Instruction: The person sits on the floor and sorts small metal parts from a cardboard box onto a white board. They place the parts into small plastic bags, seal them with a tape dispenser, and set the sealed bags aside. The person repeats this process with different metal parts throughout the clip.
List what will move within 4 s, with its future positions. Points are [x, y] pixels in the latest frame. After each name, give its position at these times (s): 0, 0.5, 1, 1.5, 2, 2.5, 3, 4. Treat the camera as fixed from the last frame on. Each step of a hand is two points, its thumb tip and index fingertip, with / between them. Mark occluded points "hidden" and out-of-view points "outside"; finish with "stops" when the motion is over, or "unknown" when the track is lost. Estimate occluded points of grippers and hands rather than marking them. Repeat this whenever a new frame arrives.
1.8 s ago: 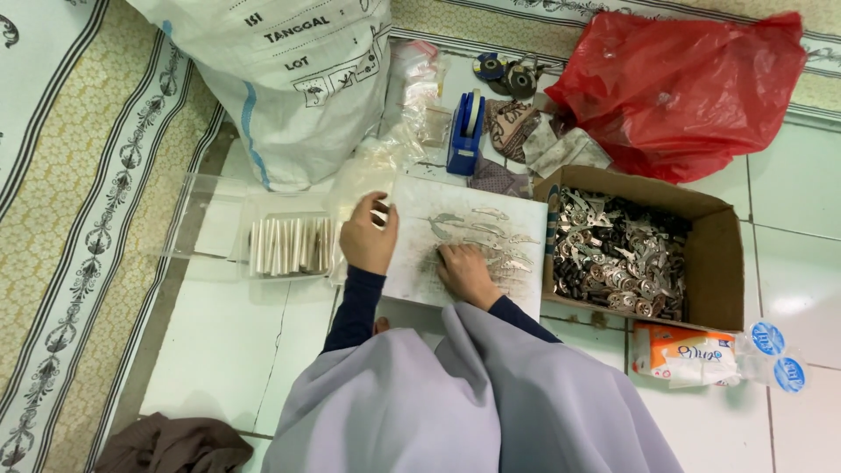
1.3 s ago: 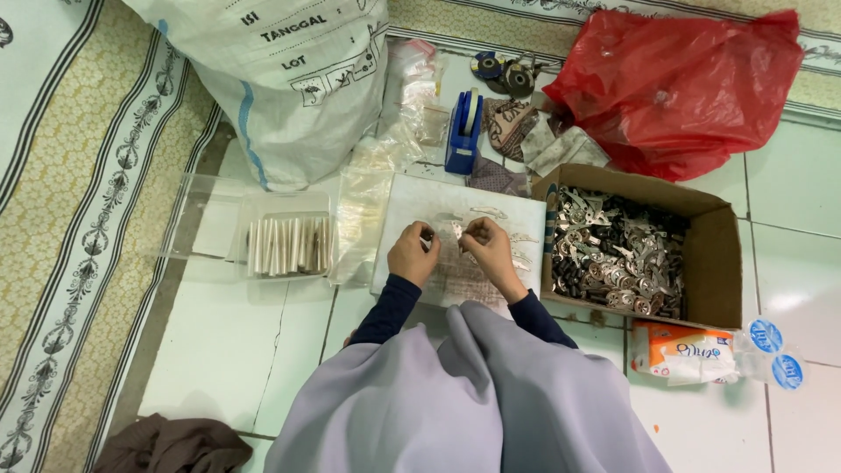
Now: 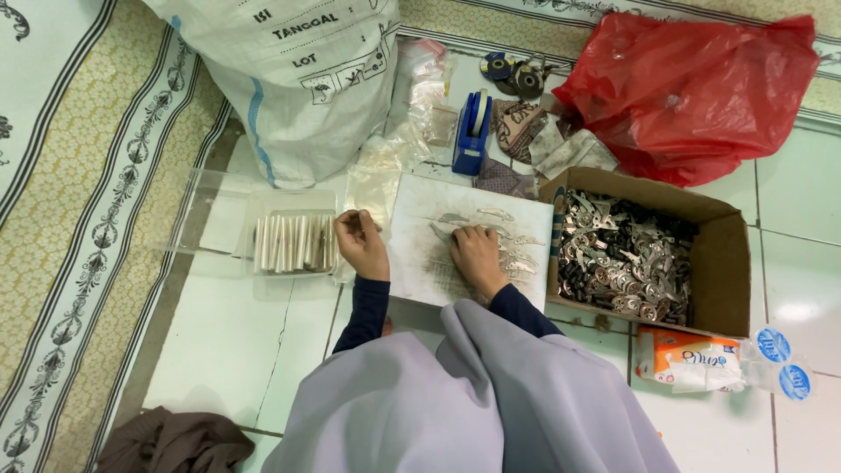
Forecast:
clear plastic bag: [368, 230] [464, 247] [488, 255] [377, 227] [442, 242] [469, 253] [442, 238] [482, 260]
flat silver metal part: [449, 229] [493, 237] hidden hidden hidden hidden hidden hidden
flat silver metal part: [455, 218] [454, 218] [454, 218] [454, 218] [472, 215] [473, 242] hidden hidden
left hand: [362, 214]/[358, 215] [454, 234]/[451, 235] [482, 249]/[479, 247] [368, 207]/[367, 209] [436, 224]/[432, 224] [458, 241]/[456, 241] [430, 222]/[429, 224] [482, 257]/[476, 253]
right hand: [453, 242]/[455, 235] [505, 253]/[496, 250] [499, 230]/[495, 223] [462, 229]/[464, 214] [477, 228]/[479, 224] [483, 251]/[481, 245] [490, 226]/[482, 214] [485, 268]/[492, 256]

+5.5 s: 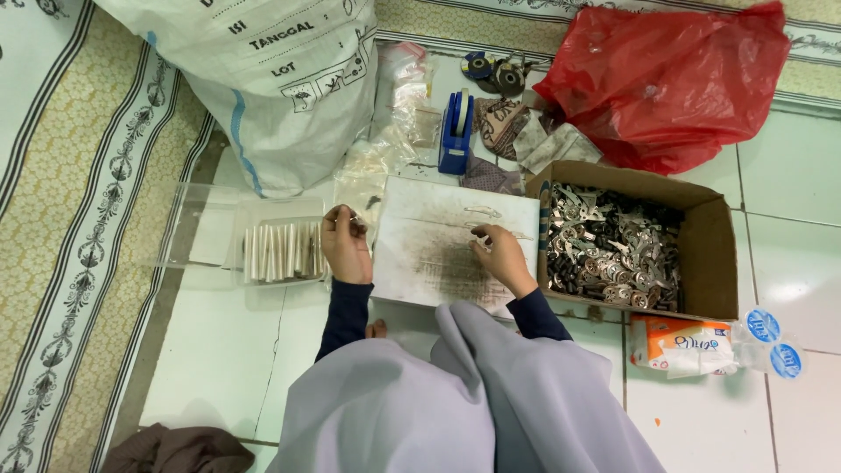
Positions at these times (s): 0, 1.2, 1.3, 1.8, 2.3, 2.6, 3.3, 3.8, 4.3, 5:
clear plastic bag: [365, 221] [458, 252] [441, 243] [369, 238] [428, 241] [426, 242] [377, 229] [434, 247] [440, 243] [431, 241]
flat silver metal part: [482, 210] [482, 210] [482, 210] [482, 210] [482, 210] [482, 210] [480, 215] [497, 232] hidden hidden
flat silver metal part: [480, 240] [461, 239] hidden hidden hidden hidden hidden hidden hidden hidden
flat silver metal part: hidden hidden hidden [490, 232] [491, 239] [469, 237] hidden hidden hidden hidden
left hand: [345, 207]/[343, 209] [453, 239]/[451, 239] [434, 228]/[432, 229] [416, 220]/[413, 219] [464, 244]/[463, 243] [463, 242]/[462, 242] [404, 214]/[402, 218] [460, 246]/[457, 245] [452, 239]/[452, 239] [443, 228]/[443, 230]
right hand: [472, 244]/[473, 231] [468, 236]/[463, 225] [488, 223]/[481, 215] [488, 235]/[494, 226] [506, 240]/[504, 233] [476, 234]/[470, 229] [490, 224]/[498, 215] [511, 237]/[509, 231] [487, 229]/[483, 221] [512, 253]/[518, 243]

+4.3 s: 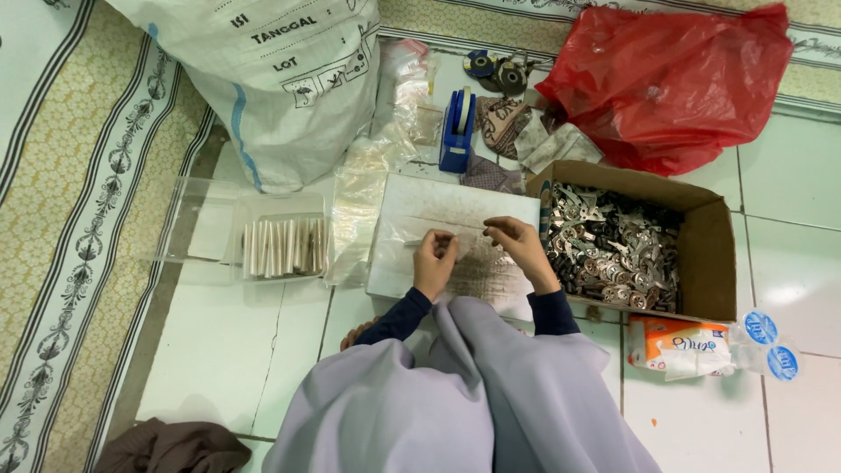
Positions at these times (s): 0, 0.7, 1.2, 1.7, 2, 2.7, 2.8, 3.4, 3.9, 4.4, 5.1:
clear plastic bag: [440, 243] [432, 240] [445, 245] [389, 231] [381, 230] [444, 245] [443, 245] [380, 230] [431, 243] [423, 240] [509, 205]
flat silver metal part: hidden [512, 244] [475, 241] hidden hidden hidden hidden hidden hidden hidden hidden
flat silver metal part: hidden hidden hidden hidden [504, 255] [468, 242] hidden hidden hidden hidden hidden
flat silver metal part: hidden hidden hidden hidden hidden hidden hidden [507, 267] [488, 244] hidden hidden
left hand: [452, 238]/[452, 239] [443, 228]/[444, 230] [459, 242]/[458, 243] [394, 215]/[392, 215] [387, 213]/[385, 213] [460, 242]/[458, 242] [457, 240]/[456, 241] [390, 212]/[388, 215] [459, 240]/[458, 241] [451, 233]/[450, 234] [458, 220]/[448, 203]
right hand: [488, 230]/[484, 221] [512, 254]/[518, 244] [479, 247]/[479, 237] [510, 243]/[512, 229] [507, 264]/[511, 253] [470, 245]/[469, 230] [479, 237]/[477, 223] [507, 272]/[508, 263] [490, 245]/[490, 235] [492, 239]/[486, 223] [483, 217]/[462, 216]

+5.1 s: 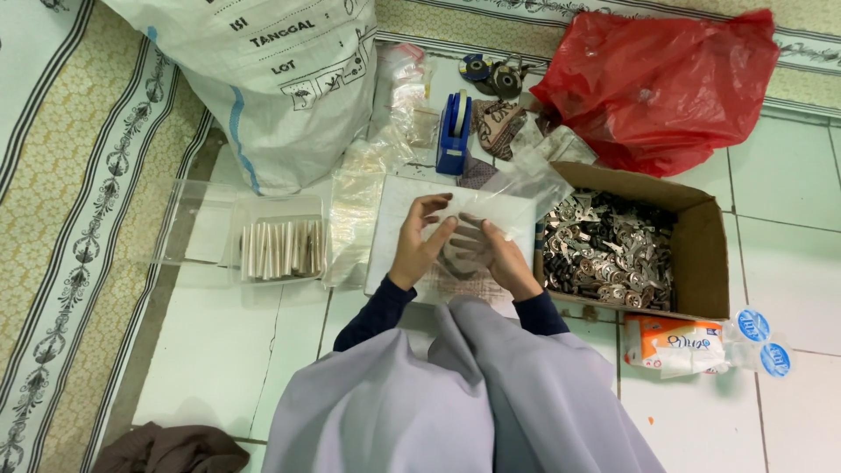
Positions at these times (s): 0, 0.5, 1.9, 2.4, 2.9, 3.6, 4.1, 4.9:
clear plastic bag: [506, 204] [510, 188] [465, 224] [461, 237] [473, 244] [469, 245] [467, 246] [476, 243]
left hand: [456, 218]/[446, 201] [453, 230]/[455, 227] [445, 228]/[448, 226] [451, 233]/[456, 226] [459, 221]/[466, 215] [439, 245]/[448, 243] [447, 234]/[449, 213] [452, 230]/[463, 214]
right hand: [480, 216]/[459, 215] [534, 208]/[498, 197] [482, 240]/[481, 204] [482, 236]/[473, 216] [500, 227]/[490, 220] [511, 243]/[495, 241] [498, 234]/[500, 227] [510, 240]/[500, 219]

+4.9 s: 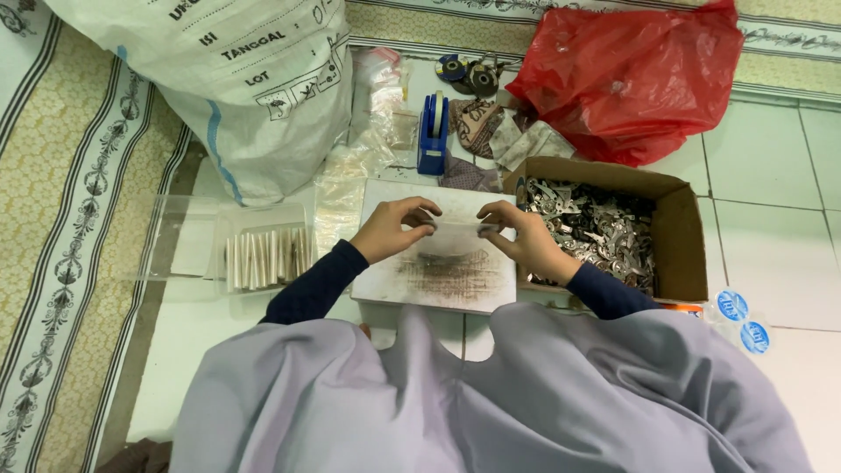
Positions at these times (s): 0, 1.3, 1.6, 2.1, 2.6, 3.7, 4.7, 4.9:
clear plastic bag: [455, 239] [461, 234] [460, 232] [462, 224] [459, 228] [456, 226] [455, 218] [456, 214]
right hand: [487, 234]/[477, 214] [493, 229]/[488, 218] [492, 229]/[485, 220] [491, 228]/[489, 209] [487, 236]/[480, 227] [477, 227]/[473, 218] [477, 224]/[474, 212] [477, 213]/[476, 204]

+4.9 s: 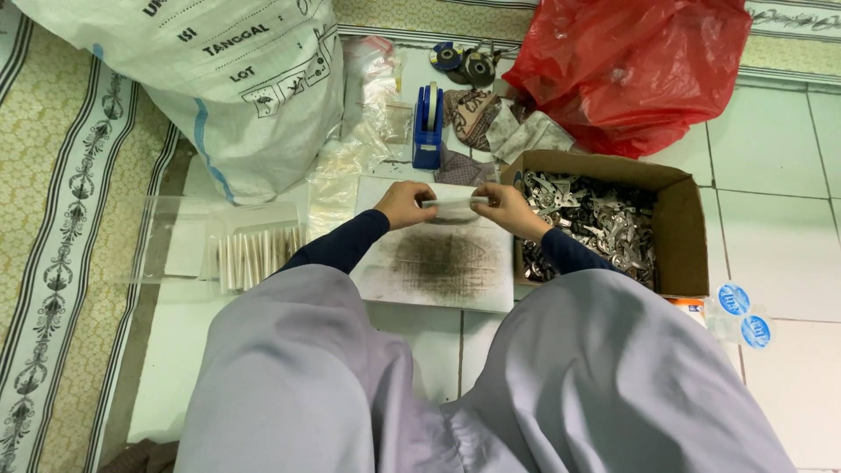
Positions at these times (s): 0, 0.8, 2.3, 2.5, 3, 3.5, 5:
clear plastic bag: [452, 210] [460, 197] [462, 197] [463, 192] [466, 193] [466, 188] [383, 174]
left hand: [437, 210]/[433, 201] [454, 176]/[447, 188] [457, 177]/[458, 182] [453, 177]/[456, 174] [462, 174]/[465, 173] [466, 172]/[465, 171] [368, 160]/[369, 164]
right hand: [474, 209]/[473, 200] [480, 183]/[477, 172] [494, 188]/[477, 178] [496, 191]/[480, 166] [477, 186]/[474, 172] [484, 177]/[481, 165] [464, 149]/[469, 148]

